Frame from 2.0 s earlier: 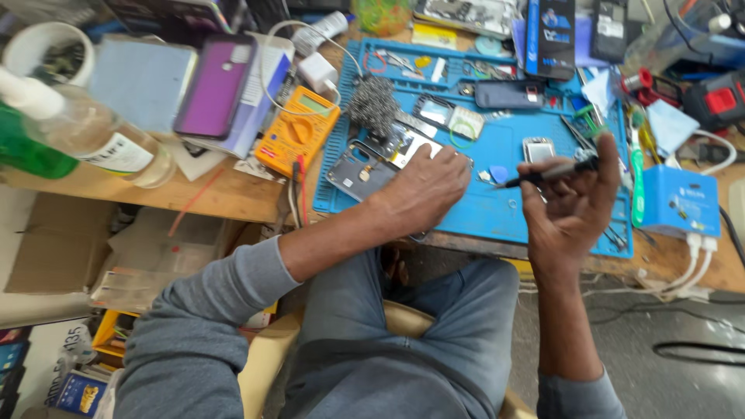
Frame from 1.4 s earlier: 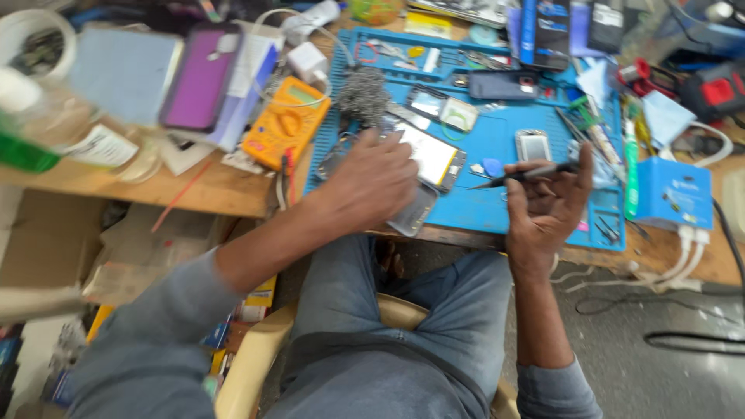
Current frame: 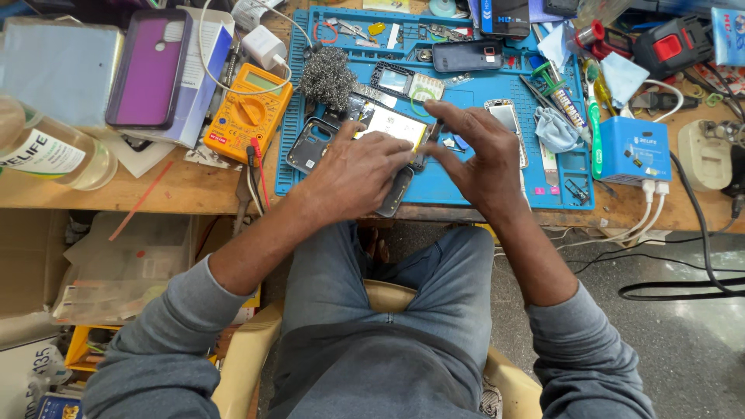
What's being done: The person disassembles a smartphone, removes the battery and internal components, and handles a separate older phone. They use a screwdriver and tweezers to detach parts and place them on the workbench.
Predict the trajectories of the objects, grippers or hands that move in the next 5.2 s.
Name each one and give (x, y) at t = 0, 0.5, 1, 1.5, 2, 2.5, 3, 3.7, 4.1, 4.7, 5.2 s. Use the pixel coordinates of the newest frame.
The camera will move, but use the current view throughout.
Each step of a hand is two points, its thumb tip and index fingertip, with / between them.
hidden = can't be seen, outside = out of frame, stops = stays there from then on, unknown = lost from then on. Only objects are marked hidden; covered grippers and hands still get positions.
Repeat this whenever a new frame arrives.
black precision screwdriver: (436, 129) (447, 128) (453, 114) (461, 115) (481, 117) (495, 186) (550, 226) hidden hidden (506, 261) (520, 271)
white keypad phone: (505, 123) (505, 123) (505, 123) (505, 123) (505, 123) (505, 123) (505, 123) (500, 132) (512, 179) (502, 200) (515, 201)
white phone charging cable: (526, 200) (526, 200) (526, 200) (526, 200) (526, 200) (526, 200) (526, 200) hidden hidden (481, 265) (486, 276)
left hand: (391, 175)/(412, 153) (439, 157)/(444, 104) (452, 149)/(464, 86) (450, 160)/(444, 118) (418, 150)/(428, 151) (417, 159)/(413, 146) (455, 93)/(460, 88) (458, 225)/(463, 205) (485, 205)/(496, 188) (492, 217)/(493, 208) (504, 222)/(505, 212)
right hand: (423, 146)/(430, 105) (441, 138)/(442, 93) (444, 134)/(454, 82) (449, 133)/(462, 71) (475, 130)/(514, 69) (487, 199)/(539, 156) (540, 230)/(599, 196) (470, 151)/(516, 136) (485, 207)/(523, 191) (489, 251)/(489, 246) (498, 252)/(499, 258)

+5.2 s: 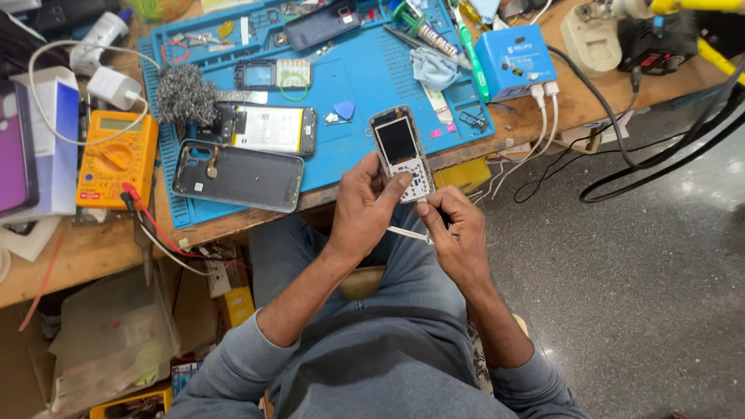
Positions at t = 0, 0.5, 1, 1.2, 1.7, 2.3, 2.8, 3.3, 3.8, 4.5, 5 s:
black precision screwdriver: (443, 218) (438, 214) (440, 217) (441, 219) (442, 222) (440, 219) (433, 213) (424, 224) (419, 225) (452, 164) (431, 109)
white keypad phone: (402, 155) (397, 151) (396, 153) (396, 154) (395, 161) (405, 165) (405, 172) (407, 186) (402, 180) (422, 125) (398, 97)
white phone charging cable: (409, 234) (405, 232) (406, 236) (406, 238) (408, 242) (409, 241) (407, 245) (407, 248) (405, 253) (442, 220) (432, 173)
left hand: (408, 177)/(408, 167) (410, 175)/(407, 162) (410, 177)/(405, 164) (410, 178)/(405, 168) (409, 183)/(407, 171) (404, 187)/(400, 182) (400, 193)/(396, 186) (400, 204)/(400, 193) (398, 199)/(399, 185) (382, 214)/(373, 166) (328, 264)/(327, 233)
right hand: (417, 206)/(422, 211) (412, 204)/(418, 207) (414, 206)/(415, 211) (414, 207)/(416, 212) (415, 212)/(415, 216) (412, 206)/(420, 214) (409, 203)/(414, 212) (408, 204)/(406, 199) (408, 201)/(403, 196) (433, 147)/(430, 136) (407, 113)/(420, 101)

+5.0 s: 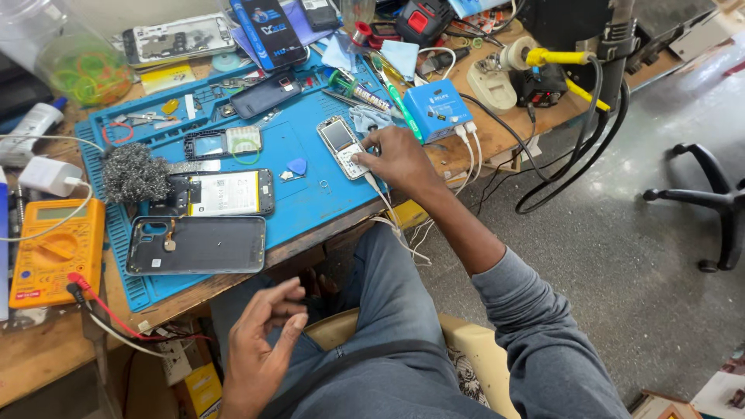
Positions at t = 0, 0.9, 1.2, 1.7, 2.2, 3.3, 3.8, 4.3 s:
black precision screwdriver: (376, 154) (403, 305) (423, 302) (468, 296) (512, 289) (304, 171) (276, 178) (260, 180)
cream plastic chair: (335, 329) (335, 329) (335, 329) (332, 333) (325, 313) stops
left hand: (303, 316)/(298, 285) (271, 360)/(261, 367) (248, 363)/(238, 372) (232, 402)/(219, 403) (223, 395)/(201, 395) (283, 230)/(263, 198) (277, 232)/(263, 201) (268, 226)/(258, 202)
right hand: (355, 160)/(365, 148) (399, 316)/(399, 313) (454, 320)/(450, 314) (508, 352)/(508, 386) (508, 286)/(504, 298) (298, 185)/(310, 141) (273, 194)/(268, 158) (262, 191)/(247, 155)

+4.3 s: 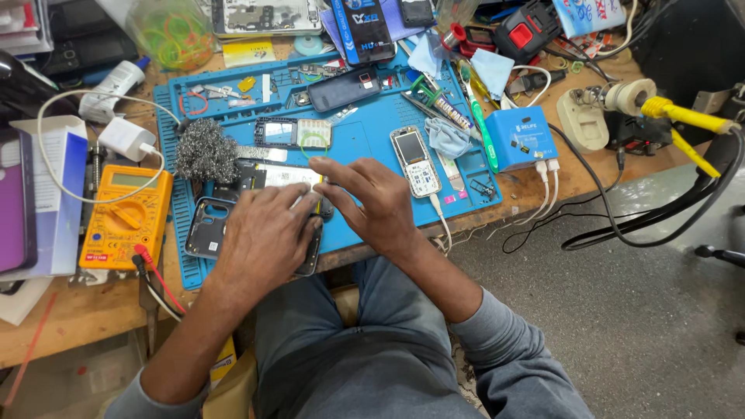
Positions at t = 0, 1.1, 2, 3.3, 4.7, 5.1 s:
black precision screwdriver: (322, 180) (326, 186) (320, 163) (355, 151) (348, 150) (340, 154)
left hand: (318, 224)/(312, 197) (432, 85)/(451, 90) (324, 185)/(326, 123) (313, 183)/(321, 177) (298, 213)/(317, 193) (297, 216)/(317, 193)
right hand: (321, 190)/(317, 155) (322, 193)/(314, 157) (321, 180)/(314, 140) (348, 174)/(355, 116) (336, 167)/(348, 115) (323, 167)/(334, 126)

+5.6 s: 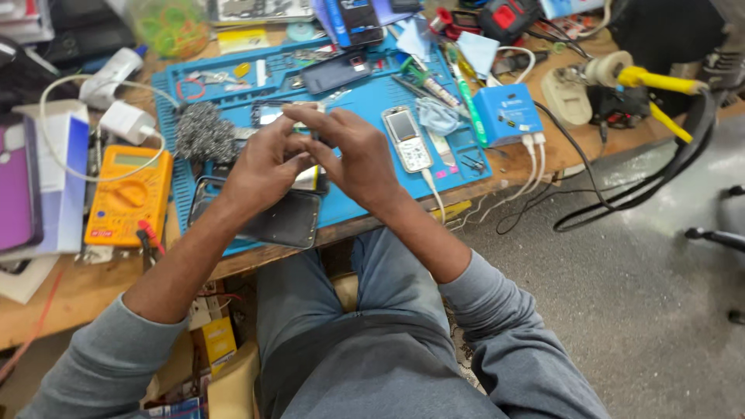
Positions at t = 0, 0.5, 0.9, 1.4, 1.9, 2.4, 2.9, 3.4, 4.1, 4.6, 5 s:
black precision screwdriver: (310, 137) (317, 131) (323, 126) (330, 119) (329, 126) (346, 122) (362, 122) (344, 131) (331, 123) (329, 117) (324, 112)
blue pry pick: hidden hidden hidden hidden hidden hidden (357, 150) (357, 150) (357, 150) (357, 150) (362, 135)
left hand: (315, 157)/(315, 112) (305, 159)/(312, 111) (311, 160)/(316, 113) (335, 151)/(316, 101) (318, 155)/(321, 141) (330, 156)/(324, 151) (288, 198)/(282, 183) (319, 197)/(320, 172) (330, 137)/(331, 92) (336, 140)/(325, 93) (335, 140)/(318, 94)
right hand: (308, 146)/(292, 105) (302, 154)/(286, 106) (306, 155)/(285, 107) (331, 139)/(317, 91) (331, 138)/(319, 80) (345, 132)/(355, 79) (355, 127)/(370, 85) (339, 135)/(347, 90) (323, 134)/(309, 92) (333, 133)/(310, 87) (365, 145)/(362, 127)

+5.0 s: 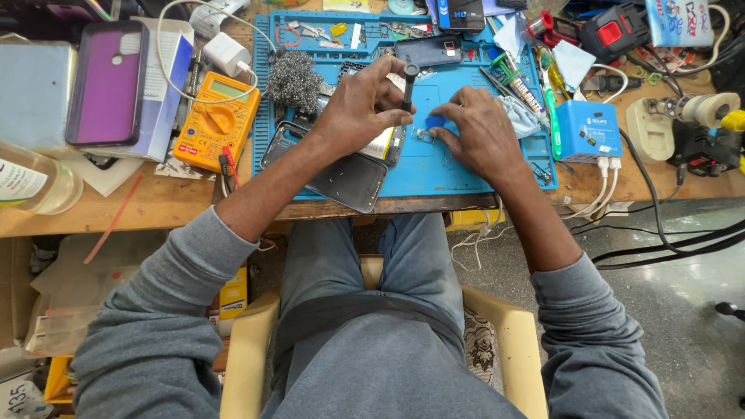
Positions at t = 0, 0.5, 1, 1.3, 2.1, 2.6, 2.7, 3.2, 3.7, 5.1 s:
black precision screwdriver: (409, 90) (401, 89) (404, 89) (399, 85) (414, 98) (426, 97) (418, 97) (423, 105) (463, 98) (413, 87)
left hand: (411, 119)/(407, 71) (406, 119)/(403, 81) (409, 120)/(403, 96) (413, 120)/(402, 106) (414, 131)/(407, 84) (419, 130)/(426, 75) (421, 126)/(425, 75) (386, 138)/(396, 133) (367, 139)/(360, 140) (407, 111)/(410, 52)
right hand: (434, 133)/(435, 114) (424, 140)/(428, 123) (438, 107)/(437, 95) (434, 128)/(433, 120) (410, 108)/(414, 58) (415, 115)/(424, 54) (415, 116)/(425, 52) (417, 119)/(433, 60) (442, 109)/(499, 65) (402, 91)/(405, 43)

